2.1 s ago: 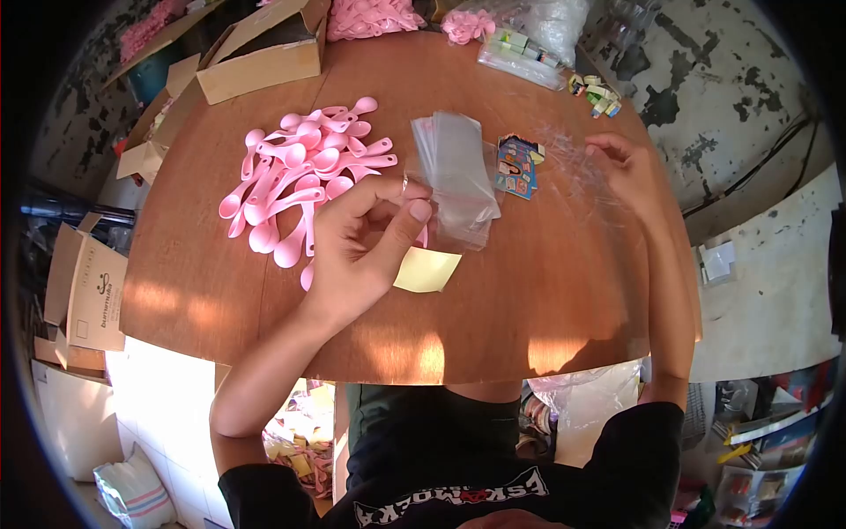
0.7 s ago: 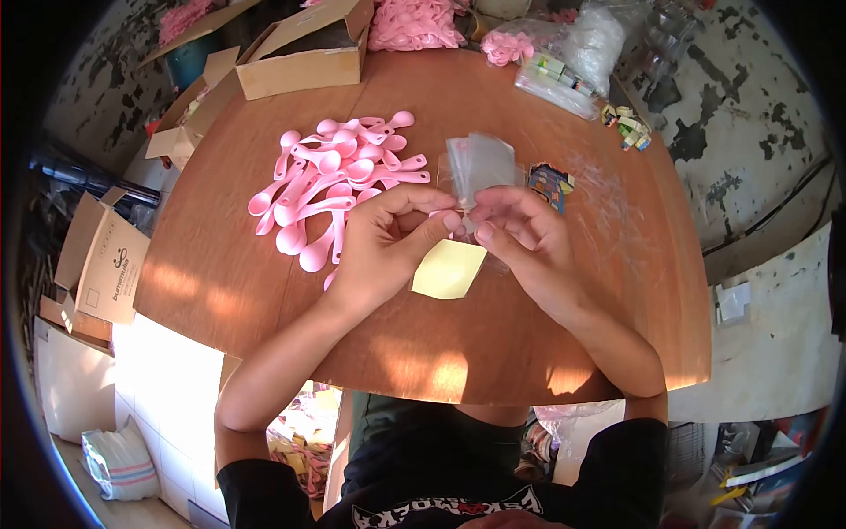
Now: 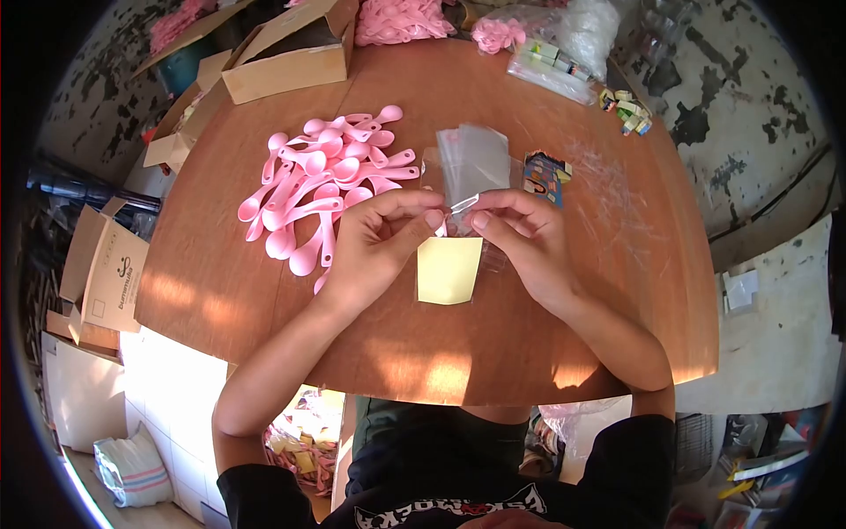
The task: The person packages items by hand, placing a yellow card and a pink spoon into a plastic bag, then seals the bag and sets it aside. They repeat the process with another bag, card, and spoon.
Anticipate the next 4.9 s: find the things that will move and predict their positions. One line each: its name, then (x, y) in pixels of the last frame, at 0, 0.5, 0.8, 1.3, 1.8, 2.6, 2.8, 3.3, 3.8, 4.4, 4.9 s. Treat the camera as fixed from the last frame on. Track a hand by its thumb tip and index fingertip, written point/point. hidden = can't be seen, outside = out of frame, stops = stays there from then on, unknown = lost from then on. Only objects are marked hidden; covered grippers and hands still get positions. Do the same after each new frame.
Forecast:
clear packet with yellow card and pink spoon: (448, 257) (449, 260) (455, 262) (454, 266) (452, 269) (447, 263) (447, 251) (448, 234) (434, 202) (386, 442) hidden
left hand: (438, 216)/(444, 202) (430, 215)/(442, 200) (432, 222)/(440, 196) (428, 224)/(441, 205) (421, 223)/(440, 214) (434, 223)/(436, 204) (439, 223)/(430, 177) (436, 226)/(425, 175) (439, 239)/(415, 161) (371, 454)/(383, 423) (288, 391)/(302, 397)
right hand: (477, 218)/(470, 207) (480, 216)/(472, 200) (487, 218)/(477, 207) (493, 218)/(482, 215) (507, 229)/(478, 223) (478, 239)/(475, 217) (481, 236)/(480, 211) (480, 228)/(494, 160) (497, 207)/(524, 154) (519, 209)/(536, 178) (507, 205)/(507, 194)

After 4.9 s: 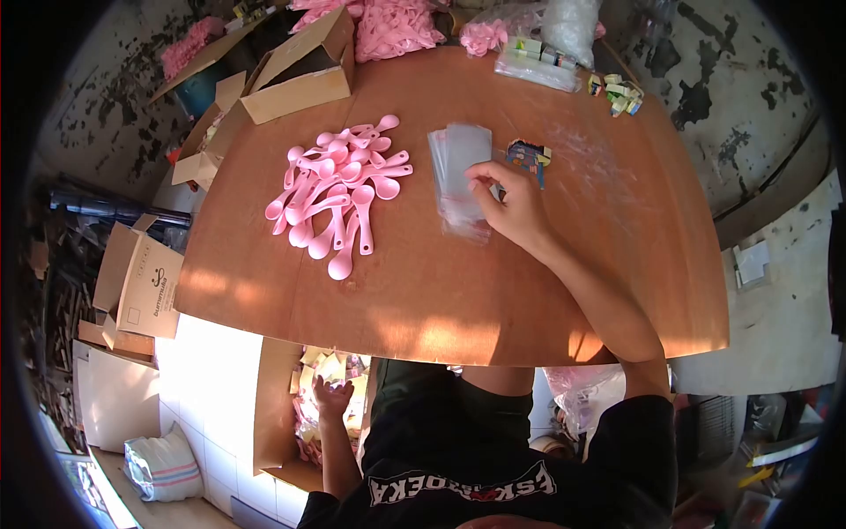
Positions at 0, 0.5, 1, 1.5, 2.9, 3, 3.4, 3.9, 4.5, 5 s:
clear plastic bag: (467, 175) (467, 175) (467, 175) (462, 211) (460, 211) (460, 210) (460, 209) (457, 206) (463, 266) (464, 319)
yellow card with blue printed front: (526, 161) (526, 161) (526, 161) (526, 161) (526, 161) (526, 161) (518, 166) (500, 141) (470, 252) (451, 327)
left hand: (315, 375)/(328, 382) (312, 379)/(299, 379) (408, 243)/(420, 222) (433, 202)/(445, 186) (435, 197)/(438, 184) (433, 198)/(438, 182) (430, 179)/(439, 179) (436, 179)/(442, 178) (447, 267)/(458, 260) (460, 323)/(465, 293)
right hand: (474, 185)/(473, 177) (472, 212)/(473, 207) (473, 199)/(474, 199) (464, 205)/(467, 200) (525, 183)/(521, 164) (526, 190)/(524, 170) (533, 167)/(536, 164) (544, 139)/(542, 129) (515, 237)/(516, 225) (474, 339)/(467, 314)

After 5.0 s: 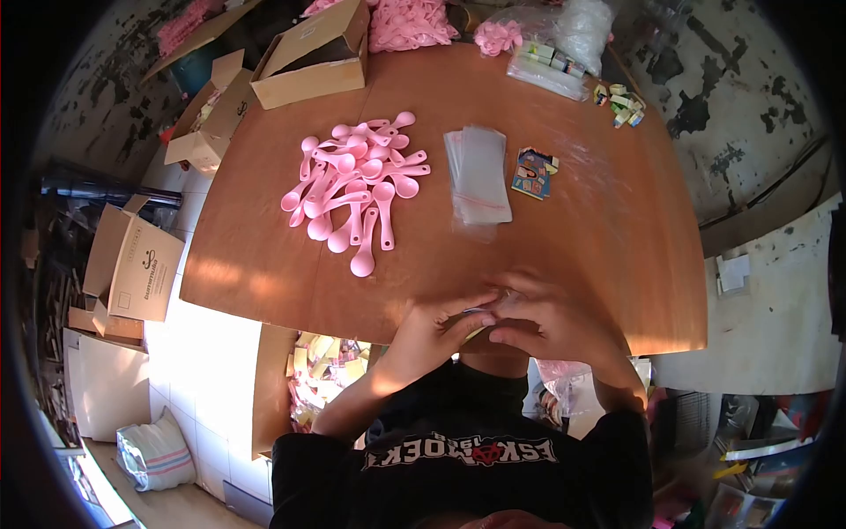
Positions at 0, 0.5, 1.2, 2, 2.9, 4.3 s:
clear plastic bag: (481, 315) (415, 310) (408, 293) (447, 296) (470, 325) (446, 320)
yellow card with blue printed front: (476, 324) (415, 331) (410, 317) (446, 320) (466, 349) (448, 332)
pink plastic spoon: (385, 213) (385, 213) (460, 216) (458, 260) (474, 310) (456, 319)
left hand: (485, 321)/(490, 295) (419, 321)/(406, 290) (418, 302)/(401, 270) (456, 295)/(453, 269) (461, 316)/(470, 294) (423, 307)/(416, 267)
right hand: (498, 336)/(493, 314) (425, 243)/(413, 236) (460, 227)/(455, 212) (471, 244)/(469, 225) (491, 304)/(491, 277) (589, 178)/(599, 174)

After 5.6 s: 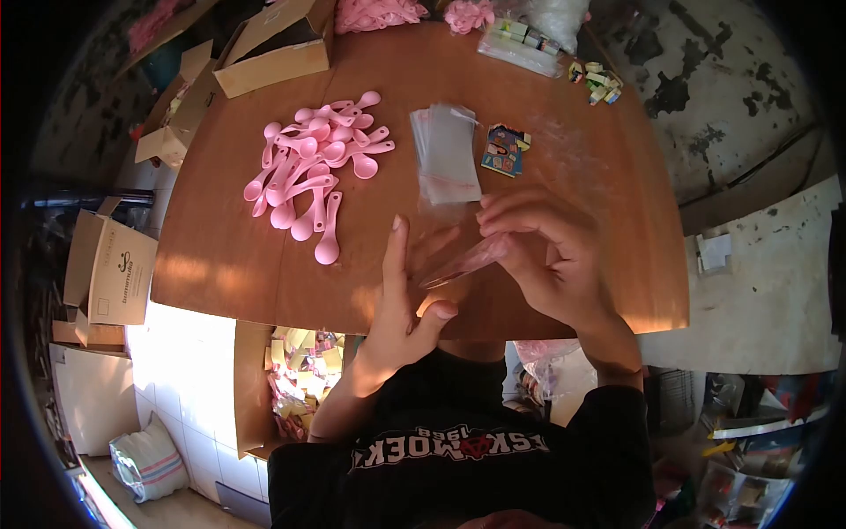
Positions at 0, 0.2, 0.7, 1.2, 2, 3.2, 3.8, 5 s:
clear plastic bag: (459, 267) (445, 245) (432, 266) (430, 277) (425, 283) hidden hidden hidden
yellow card with blue printed front: (447, 278) (439, 279) (427, 282) (430, 286) (425, 290) hidden hidden hidden
pink plastic spoon: (465, 263) (451, 241) (440, 265) (438, 265) (433, 268) hidden hidden hidden
left hand: (451, 297)/(403, 213) (448, 295)/(377, 200) (436, 275)/(413, 226) (412, 256)/(415, 245) (416, 276)/(417, 249) (343, 436)/(342, 446) (337, 431)/(335, 439) (330, 434)/(328, 440)
right hand: (487, 249)/(493, 229) (472, 236)/(469, 226) (460, 259)/(454, 234) (457, 250)/(450, 240) (451, 280)/(444, 261) (474, 283)/(475, 259) (484, 281)/(481, 263) (453, 177)/(453, 176)

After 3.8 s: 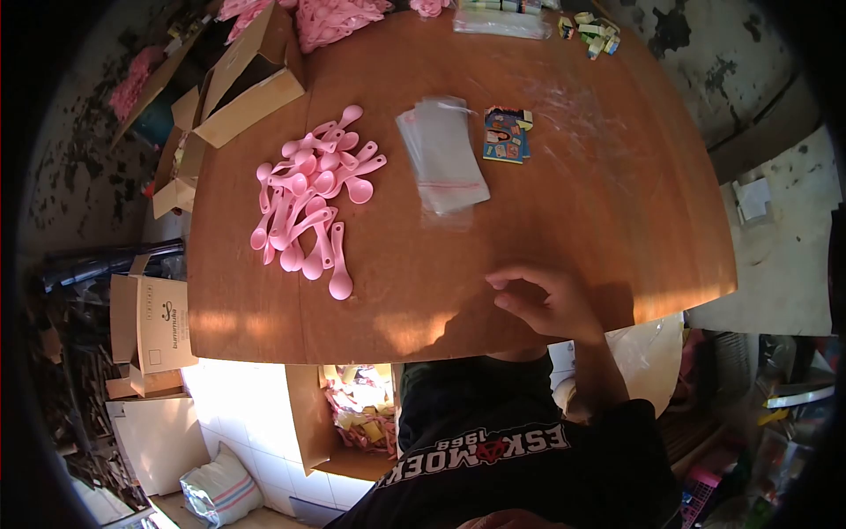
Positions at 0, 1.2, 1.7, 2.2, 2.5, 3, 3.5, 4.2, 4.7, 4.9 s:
left hand: (393, 442)/(392, 450) (387, 446)/(386, 451) (399, 420)/(412, 406) (465, 253)/(454, 214) (465, 251)/(452, 220) (465, 249)/(451, 220) (467, 252)/(456, 226) (462, 253)/(455, 227) (458, 251)/(446, 208) (447, 249)/(436, 200)
right hand: (498, 301)/(492, 280) (451, 182)/(452, 179) (447, 145)/(442, 137) (450, 109)/(455, 107) (488, 81)/(489, 81) (507, 79)/(510, 73) (449, 101)/(457, 91) (423, 119)/(419, 92) (453, 179)/(454, 176) (465, 219)/(464, 214)

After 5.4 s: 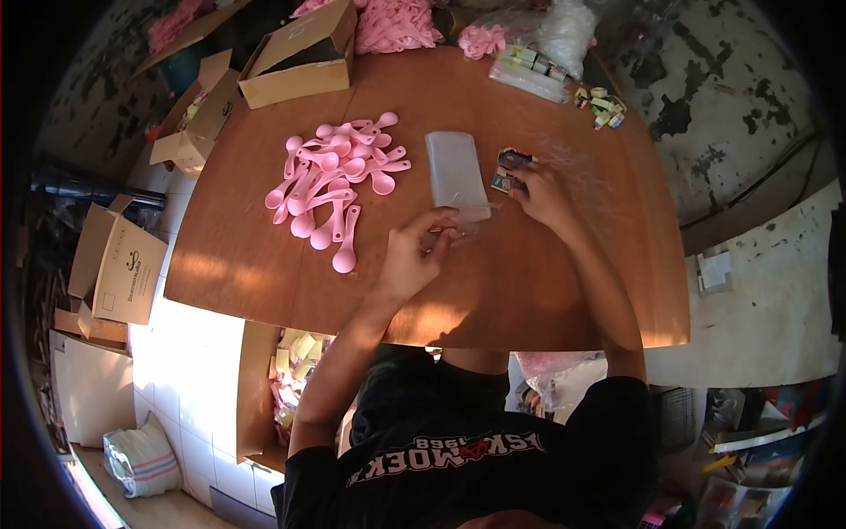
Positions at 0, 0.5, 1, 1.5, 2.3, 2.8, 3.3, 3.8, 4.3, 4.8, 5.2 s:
clear plastic bag: (451, 237) (439, 235) (455, 264) (451, 270) (454, 279) (460, 282) (375, 269) (366, 279) (375, 274) (391, 265) (401, 257)
yellow card with blue printed front: (510, 173) (514, 172) (475, 226) (461, 232) (464, 263) (440, 282) (353, 295) (338, 318) (346, 312) (380, 286) (399, 266)
pink plastic spoon: (378, 176) (378, 176) (378, 176) (378, 176) (378, 176) (378, 176) (378, 176) (382, 187) (426, 249) (413, 237) (427, 230)
left hand: (449, 233)/(455, 213) (422, 236)/(428, 232) (437, 261)/(443, 252) (435, 269)/(434, 240) (459, 274)/(455, 231) (466, 290)/(468, 252) (376, 277)/(360, 238) (367, 297)/(346, 255) (373, 290)/(359, 254) (395, 274)/(381, 237) (410, 262)/(398, 234)
right hand: (511, 188)/(514, 179) (540, 176)/(543, 174) (529, 217)/(530, 210) (508, 222)/(507, 213) (498, 255)/(496, 244) (476, 303)/(463, 290) (388, 196)/(384, 180) (398, 207)/(395, 203) (452, 269)/(449, 262) (425, 253)/(426, 245) (442, 233)/(426, 209)

